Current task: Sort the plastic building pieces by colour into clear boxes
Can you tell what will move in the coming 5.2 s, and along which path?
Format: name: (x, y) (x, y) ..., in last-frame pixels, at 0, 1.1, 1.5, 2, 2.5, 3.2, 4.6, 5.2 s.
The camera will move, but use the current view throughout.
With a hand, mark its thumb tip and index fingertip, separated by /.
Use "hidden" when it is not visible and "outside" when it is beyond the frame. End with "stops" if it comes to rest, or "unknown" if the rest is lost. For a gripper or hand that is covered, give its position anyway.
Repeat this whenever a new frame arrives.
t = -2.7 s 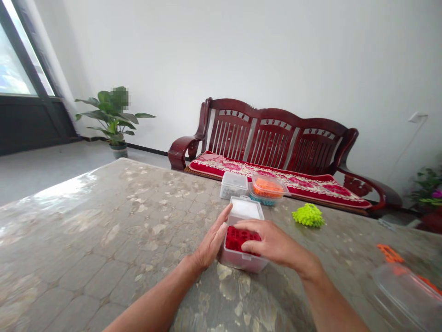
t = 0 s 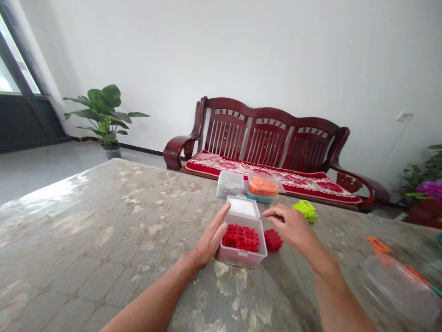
red square building piece: (273, 239) (260, 227) (247, 239) hidden hidden hidden hidden hidden
red square building piece: hidden hidden hidden (271, 237) (267, 217) (247, 239) hidden hidden
red square grid piece: hidden hidden hidden hidden (272, 246) (272, 246) (233, 236) (233, 238)
right hand: (271, 218)/(261, 218) (268, 238)/(254, 218) (262, 237)/(245, 236) (275, 246)/(273, 231) (272, 227)/(266, 211) (254, 222)/(246, 222) (243, 236)/(232, 236) (275, 243)/(272, 227)

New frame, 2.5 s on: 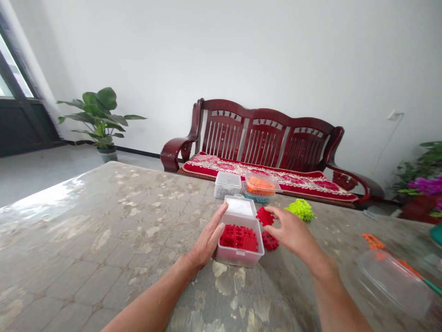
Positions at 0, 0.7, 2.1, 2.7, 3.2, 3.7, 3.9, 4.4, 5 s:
red square building piece: (264, 217) (245, 238) hidden hidden hidden hidden hidden hidden hidden
red square grid piece: (270, 241) (270, 241) (231, 236) stops
red square frame piece: hidden hidden hidden (269, 240) (273, 222) (247, 232) (245, 237) stops
left hand: (224, 223)/(226, 206) (223, 223)/(225, 205) (222, 223)/(225, 205) (223, 223)/(225, 205) (223, 223)/(225, 205) (222, 223)/(225, 205) (223, 223)/(226, 205) (221, 216)/(216, 201) (221, 215)/(226, 207)
right hand: (269, 226)/(263, 211) (252, 222)/(243, 222) (240, 236)/(229, 236) (273, 243)/(269, 227) (276, 232)/(268, 217) (250, 233)/(239, 233) (245, 233)/(237, 236) (256, 216)/(258, 204) (276, 198)/(260, 208)

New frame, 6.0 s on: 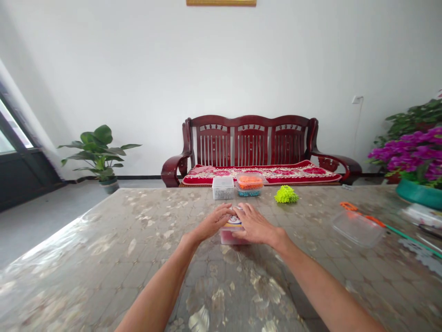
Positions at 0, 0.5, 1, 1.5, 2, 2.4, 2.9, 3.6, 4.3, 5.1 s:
clear box with hinged labelled lid: (235, 230) (236, 231) (236, 228) (236, 229) (236, 228) (237, 227) (239, 217) (238, 218) (239, 220) (241, 222)
left hand: (231, 217)/(238, 216) (231, 218)/(237, 216) (234, 226)/(237, 216) (235, 232)/(240, 217) (234, 231)/(241, 218) (235, 239)/(237, 214) (235, 208)/(236, 203) (233, 206)/(234, 205) (237, 213)/(236, 210) (234, 237)/(238, 210)
right hand: (232, 236)/(231, 212) (233, 234)/(230, 212) (236, 234)/(232, 211) (237, 231)/(232, 215) (237, 232)/(230, 216) (243, 234)/(234, 210) (243, 210)/(238, 202) (243, 206)/(239, 205) (243, 213)/(239, 210) (256, 215)/(253, 214)

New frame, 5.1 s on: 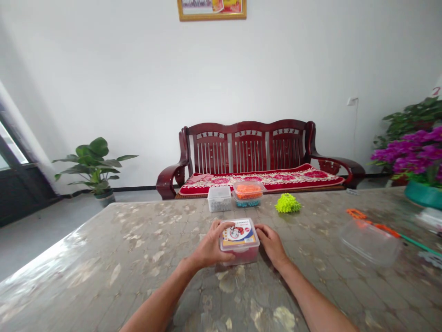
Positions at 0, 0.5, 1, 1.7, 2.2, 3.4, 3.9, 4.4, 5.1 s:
clear box with hinged labelled lid: (239, 240) (248, 233) (241, 220) (201, 216) (197, 216) (194, 203) stops
clear rounded plastic tub: (370, 244) (370, 244) (370, 244) (370, 244) (370, 244) (370, 244) hidden hidden (237, 226)
clear plastic tub lid: (372, 239) (372, 239) (372, 239) (372, 239) (372, 239) (372, 239) hidden hidden (237, 222)
left hand: (231, 257)/(235, 226) (241, 247)/(243, 219) (236, 230)/(237, 208) (196, 224)/(199, 206) (197, 217)/(204, 206) (221, 236)/(224, 223) (224, 236)/(228, 228) (224, 236)/(228, 228) (229, 241)/(234, 228)
right hand: (255, 229)/(252, 228) (269, 222)/(264, 222) (270, 229)/(265, 225) (269, 230)/(263, 227) (269, 231)/(263, 228) (288, 221)/(286, 210) unknown

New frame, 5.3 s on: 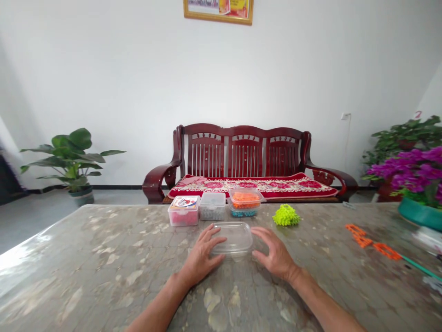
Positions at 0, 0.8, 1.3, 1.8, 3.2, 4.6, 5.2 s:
clear rounded plastic tub: (231, 241) (227, 242) (227, 241) (225, 242) (233, 251) (236, 247) (236, 247)
clear plastic tub lid: (231, 236) (227, 238) (226, 236) (225, 237) (253, 215) (329, 260) (335, 263)
left hand: (218, 255)/(226, 241) (222, 258)/(221, 241) (223, 257)/(221, 239) (229, 258)/(220, 239) (219, 244)/(216, 228) (223, 260)/(221, 252) (225, 263)/(220, 255)
right hand: (256, 249)/(251, 233) (248, 257)/(241, 253) (246, 254)/(240, 256) (238, 254)/(239, 260) (273, 222)/(272, 221) (320, 255)/(313, 250) (289, 226)/(284, 196)

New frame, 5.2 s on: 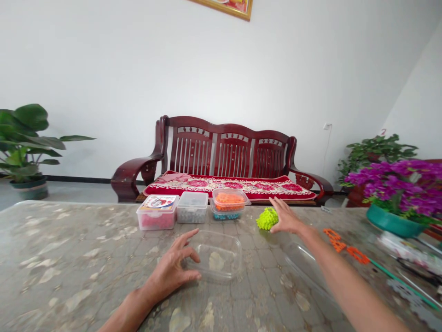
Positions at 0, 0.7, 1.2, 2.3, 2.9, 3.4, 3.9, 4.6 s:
clear rounded plastic tub: (215, 255) (216, 257) (216, 255) (217, 259) (213, 278) (217, 282) (215, 289) (222, 287)
pile of lime green pieces: (269, 219) (264, 220) (266, 222) (264, 259) (263, 275) (266, 269) stops
lime green square frame piece: hidden hidden hidden hidden hidden (258, 237) (231, 267) (206, 288)
lime green square grid piece: hidden hidden hidden (275, 267) (275, 288) (270, 314) (270, 314) (264, 309)
left hand: (201, 274)/(196, 265) (203, 277)/(198, 264) (203, 277)/(199, 264) (199, 278)/(196, 272) (194, 309)/(187, 289) outside/(201, 261) (202, 330)/(204, 252) (207, 331)/(208, 248)
right hand: (272, 231)/(270, 199) (268, 232)/(256, 207) (266, 229)/(253, 219) (259, 259)/(246, 249) (246, 275)/(233, 255) (254, 255)/(241, 235) (221, 293)/(206, 262) (273, 301)/(272, 296)

